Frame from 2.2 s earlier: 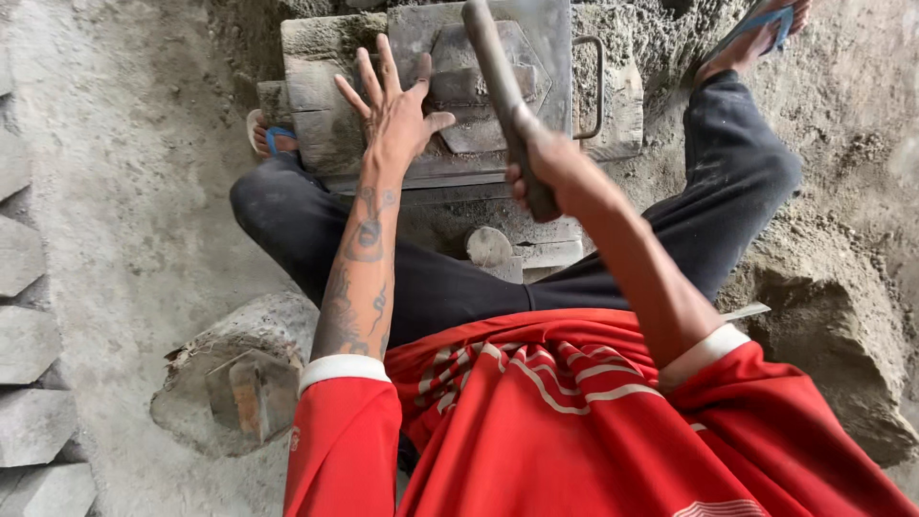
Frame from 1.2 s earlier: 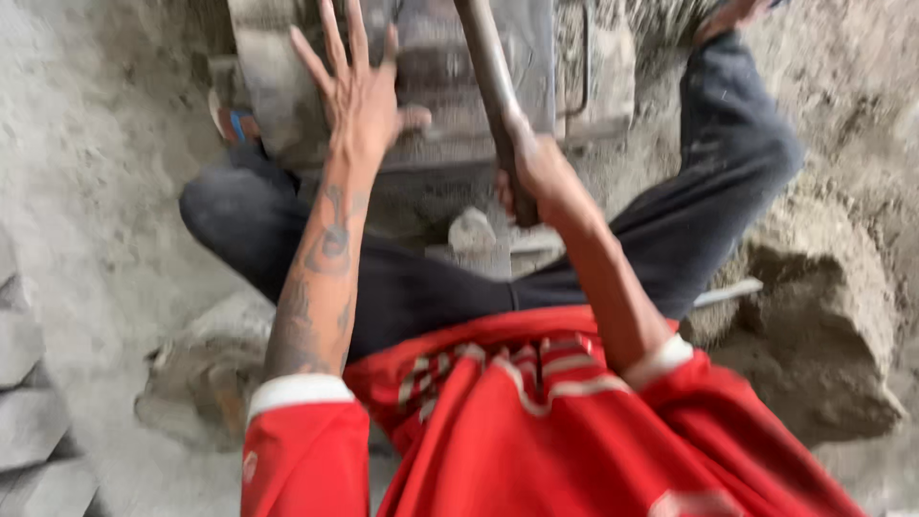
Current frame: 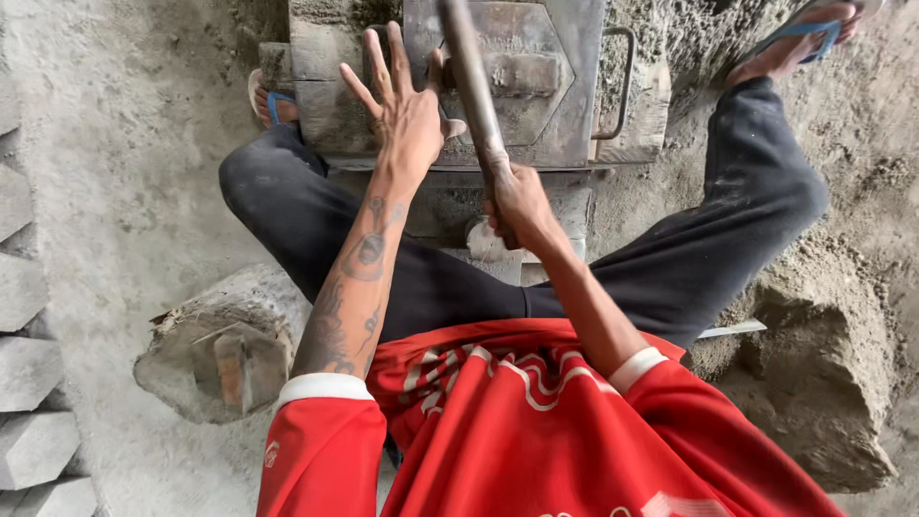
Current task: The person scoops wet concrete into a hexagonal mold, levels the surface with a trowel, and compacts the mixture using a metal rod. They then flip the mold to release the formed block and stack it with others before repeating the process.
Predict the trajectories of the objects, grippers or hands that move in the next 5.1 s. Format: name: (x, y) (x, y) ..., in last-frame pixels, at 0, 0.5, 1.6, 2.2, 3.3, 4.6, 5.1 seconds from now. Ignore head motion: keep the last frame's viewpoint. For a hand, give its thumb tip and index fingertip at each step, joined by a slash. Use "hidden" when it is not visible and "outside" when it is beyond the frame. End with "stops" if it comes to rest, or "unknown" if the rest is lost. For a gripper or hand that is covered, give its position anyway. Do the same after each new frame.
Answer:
metal rod: (478, 108) (561, 116) (560, 79) (532, 100) (518, 97) (680, 72) (676, 117)
square metal mold with handles: (503, 79) (503, 79) (503, 79) (503, 79) (503, 79) (503, 79) (525, 81)
left hand: (464, 122)/(440, 49) (468, 125)/(446, 47) (479, 132)/(448, 52) (478, 128)/(445, 49) (479, 123)/(443, 52) (672, 61)/(672, 47) unknown
right hand: (496, 154)/(494, 195) (566, 150)/(543, 204) (567, 112)/(536, 172) (543, 140)/(529, 192) (530, 139)/(521, 191) (661, 115)/(657, 147) (617, 35)/(614, 38)

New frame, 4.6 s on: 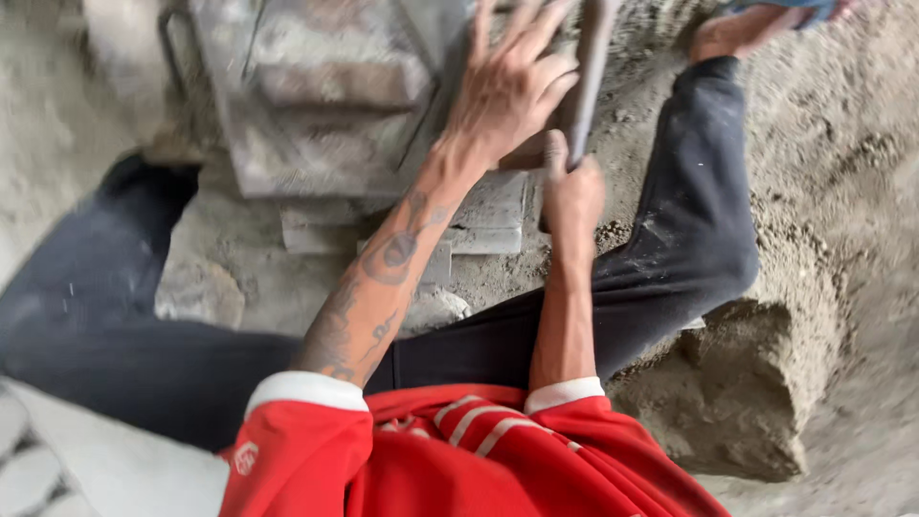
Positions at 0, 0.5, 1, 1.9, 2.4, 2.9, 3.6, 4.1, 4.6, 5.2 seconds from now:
metal rod: (586, 86) (575, 148) stops
square metal mold with handles: (337, 86) (385, 104) (411, 150) (396, 254) (415, 202) (401, 187) stops
hexagonal metal press lid: (340, 79) (371, 100) (401, 132) (385, 272) (385, 275) (385, 275) (383, 283) (256, 168) (172, 65) (158, 68)
right hand: (558, 143)/(562, 174) (497, 40)/(499, 40) (552, 81)/(553, 78) (512, 209)/(510, 225) (501, 190)/(499, 189) (453, 221)/(457, 212) (398, 321)/(394, 293) (216, 144)/(218, 139) (160, 17)/(114, 8) (330, 180)/(323, 172)

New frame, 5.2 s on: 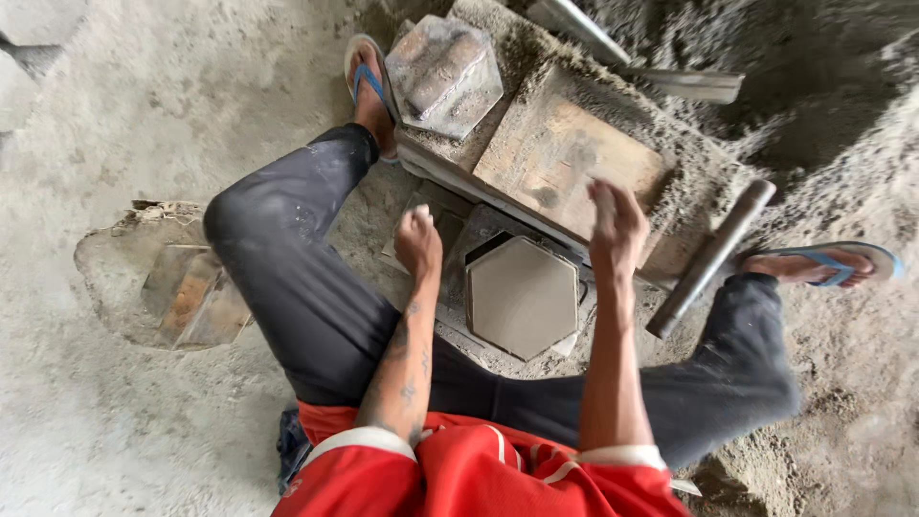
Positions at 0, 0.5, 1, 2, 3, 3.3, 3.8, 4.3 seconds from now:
hexagonal concrete block: (521, 297) (521, 297) (530, 289) hidden hidden outside outside outside
left hand: (424, 216)/(428, 220) (437, 247)/(451, 258) (476, 212)/(512, 243) unknown
right hand: (599, 195)/(592, 188) (615, 317)/(591, 307) (594, 298)/(592, 287) unknown

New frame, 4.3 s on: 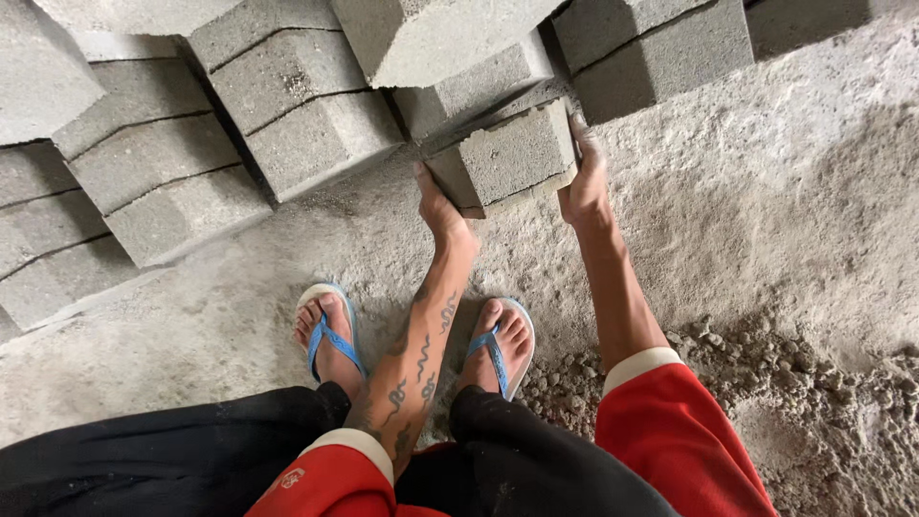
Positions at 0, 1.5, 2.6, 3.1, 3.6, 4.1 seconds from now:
hexagonal concrete block: (505, 155) (495, 135) (499, 137) (508, 133) stops
dark hexagonal base plate: (524, 197) (517, 175) (517, 175) (514, 179) (550, 249) (631, 268)
left hand: (423, 161)/(454, 175) (415, 161)/(437, 156) (416, 158)/(442, 156) (450, 223)/(458, 204) (478, 256)/(489, 273) (568, 254)/(588, 204)
right hand: (575, 118)/(553, 119) (568, 112)/(542, 101) (592, 153)/(586, 122) (588, 166)/(567, 166) (618, 263)/(602, 239) (823, 310)/(790, 273)

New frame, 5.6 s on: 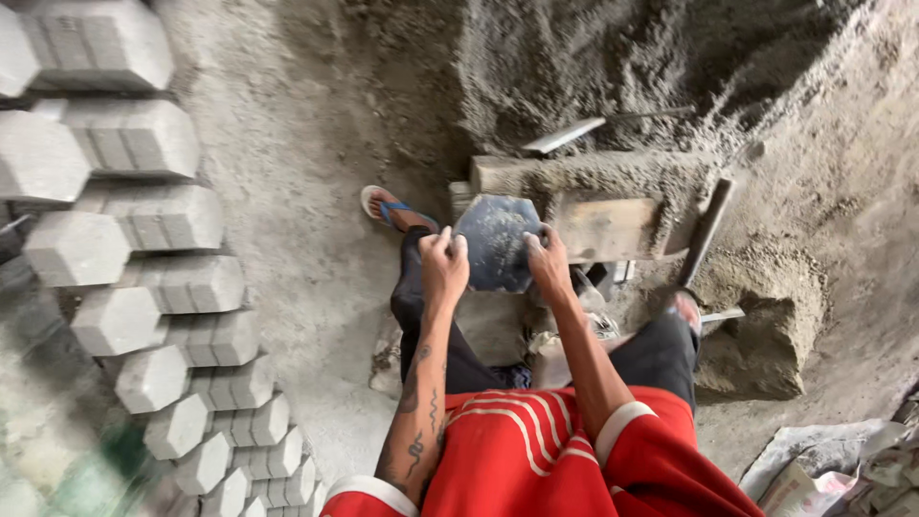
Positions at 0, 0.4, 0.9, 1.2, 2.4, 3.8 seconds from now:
square metal mold with handles: (582, 283) (582, 283) (582, 283) (582, 283) (574, 278) (620, 242)
dark hexagonal base plate: (498, 243) (605, 240) (608, 230) (607, 241) stops
left hand: (463, 248)/(452, 238) (599, 254)/(579, 240) (617, 261)/(608, 237) (617, 284)/(608, 270) (529, 281)/(524, 279) (549, 233)/(547, 244)
right hand: (528, 241)/(537, 234) (628, 248)/(650, 233) (629, 257)/(647, 233) (633, 272)/(650, 260) (625, 262)/(619, 265) (698, 228)/(683, 241)

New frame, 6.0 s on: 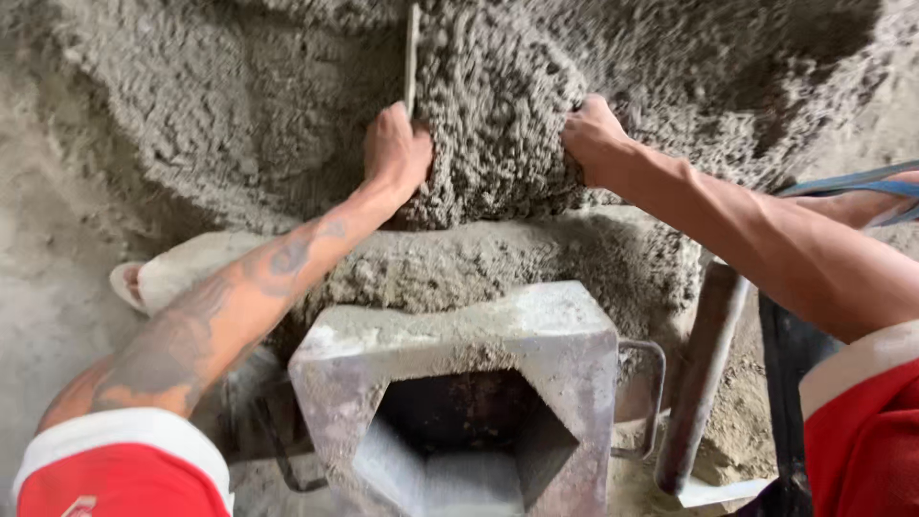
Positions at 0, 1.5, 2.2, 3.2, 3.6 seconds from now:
flat metal scraper: (412, 60) (381, 495) (259, 235) (183, 267) (315, 485)
flat metal scraper: hidden (465, 475) (551, 215) (534, 250) (541, 454)
left hand: (416, 149)/(414, 138) outside (224, 287)/(223, 219) (146, 330)/(157, 265) outside
right hand: (581, 144)/(572, 134) outside/(564, 501) (629, 204)/(610, 208) (506, 249)/(484, 227) (599, 497)/(604, 480)

